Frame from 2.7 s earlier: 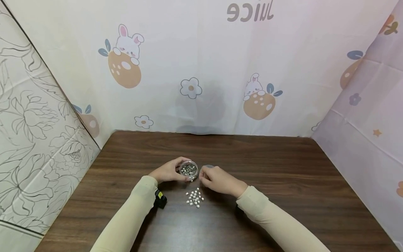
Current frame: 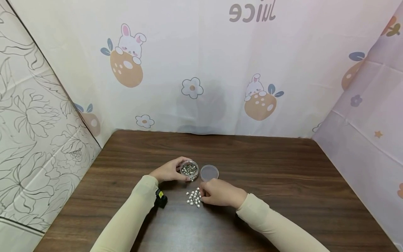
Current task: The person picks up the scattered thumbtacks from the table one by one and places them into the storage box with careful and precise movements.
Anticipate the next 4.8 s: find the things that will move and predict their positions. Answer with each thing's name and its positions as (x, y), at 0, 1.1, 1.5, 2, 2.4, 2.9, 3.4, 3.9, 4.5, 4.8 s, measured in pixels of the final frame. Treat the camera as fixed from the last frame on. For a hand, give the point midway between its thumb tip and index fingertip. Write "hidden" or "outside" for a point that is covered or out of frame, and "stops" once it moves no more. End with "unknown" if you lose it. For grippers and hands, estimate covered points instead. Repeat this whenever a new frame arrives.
silver thumbtack: (201, 198) (201, 197) (201, 196) (200, 192) (196, 181) (191, 172) (189, 168) hidden hidden hidden
right hand: (209, 199) (209, 199) (209, 199) (208, 194) (203, 184) (197, 174) (195, 171) (194, 169) (202, 177) (203, 184)

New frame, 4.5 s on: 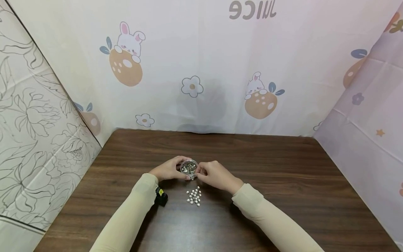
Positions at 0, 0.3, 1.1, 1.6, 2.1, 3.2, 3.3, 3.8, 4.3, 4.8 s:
silver thumbtack: (198, 188) (198, 188) (198, 187) (198, 186) (198, 186) (191, 171) (190, 171) (188, 169) hidden hidden
right hand: (202, 176) (203, 183) (205, 188) (205, 188) (205, 188) (197, 173) (196, 172) (194, 172) (195, 172) (201, 178)

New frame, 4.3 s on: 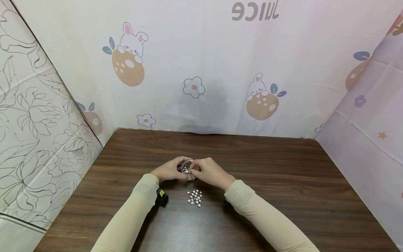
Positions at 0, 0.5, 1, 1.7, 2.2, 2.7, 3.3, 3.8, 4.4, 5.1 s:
silver thumbtack: (201, 193) (201, 193) (201, 193) (200, 192) (200, 191) (200, 186) (196, 171) (195, 169) (195, 170) hidden
right hand: (196, 172) (202, 178) (204, 187) (207, 193) (207, 192) (206, 188) (203, 173) (201, 171) (202, 172) (206, 184)

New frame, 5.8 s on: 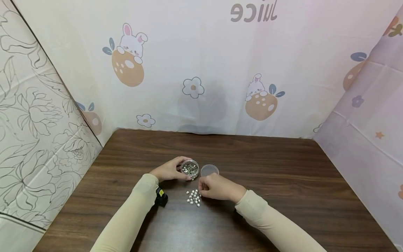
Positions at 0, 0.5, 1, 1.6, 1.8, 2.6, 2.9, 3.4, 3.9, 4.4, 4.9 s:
silver thumbtack: (200, 195) (199, 195) (199, 194) (199, 192) (199, 187) (196, 172) (194, 170) (192, 169) hidden hidden hidden
right hand: (207, 194) (207, 196) (207, 195) (207, 191) (205, 188) (202, 173) (201, 171) (199, 171) (198, 171) (202, 177) (203, 188)

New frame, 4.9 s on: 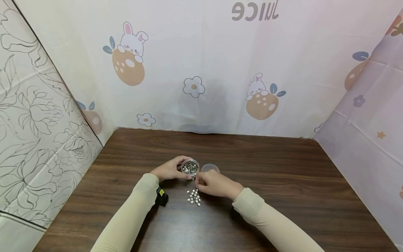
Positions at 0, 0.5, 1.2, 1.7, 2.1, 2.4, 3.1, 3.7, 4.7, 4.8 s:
silver thumbtack: (197, 190) (197, 189) (196, 189) (196, 188) (197, 188) (197, 184) (193, 171) (191, 166) hidden hidden
right hand: (203, 188) (204, 191) (205, 190) (204, 188) (204, 188) (203, 187) (199, 174) (196, 167) (202, 173) (202, 175)

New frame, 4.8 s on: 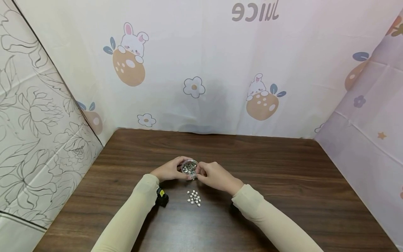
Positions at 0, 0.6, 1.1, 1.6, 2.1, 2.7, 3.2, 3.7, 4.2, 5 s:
silver thumbtack: (200, 201) (200, 201) (200, 201) (199, 200) (198, 199) (198, 197) (196, 187) (195, 172) (192, 168) hidden
right hand: (202, 176) (203, 190) (207, 201) (205, 202) (207, 200) (206, 197) (203, 189) (201, 174) (198, 170) (198, 167)

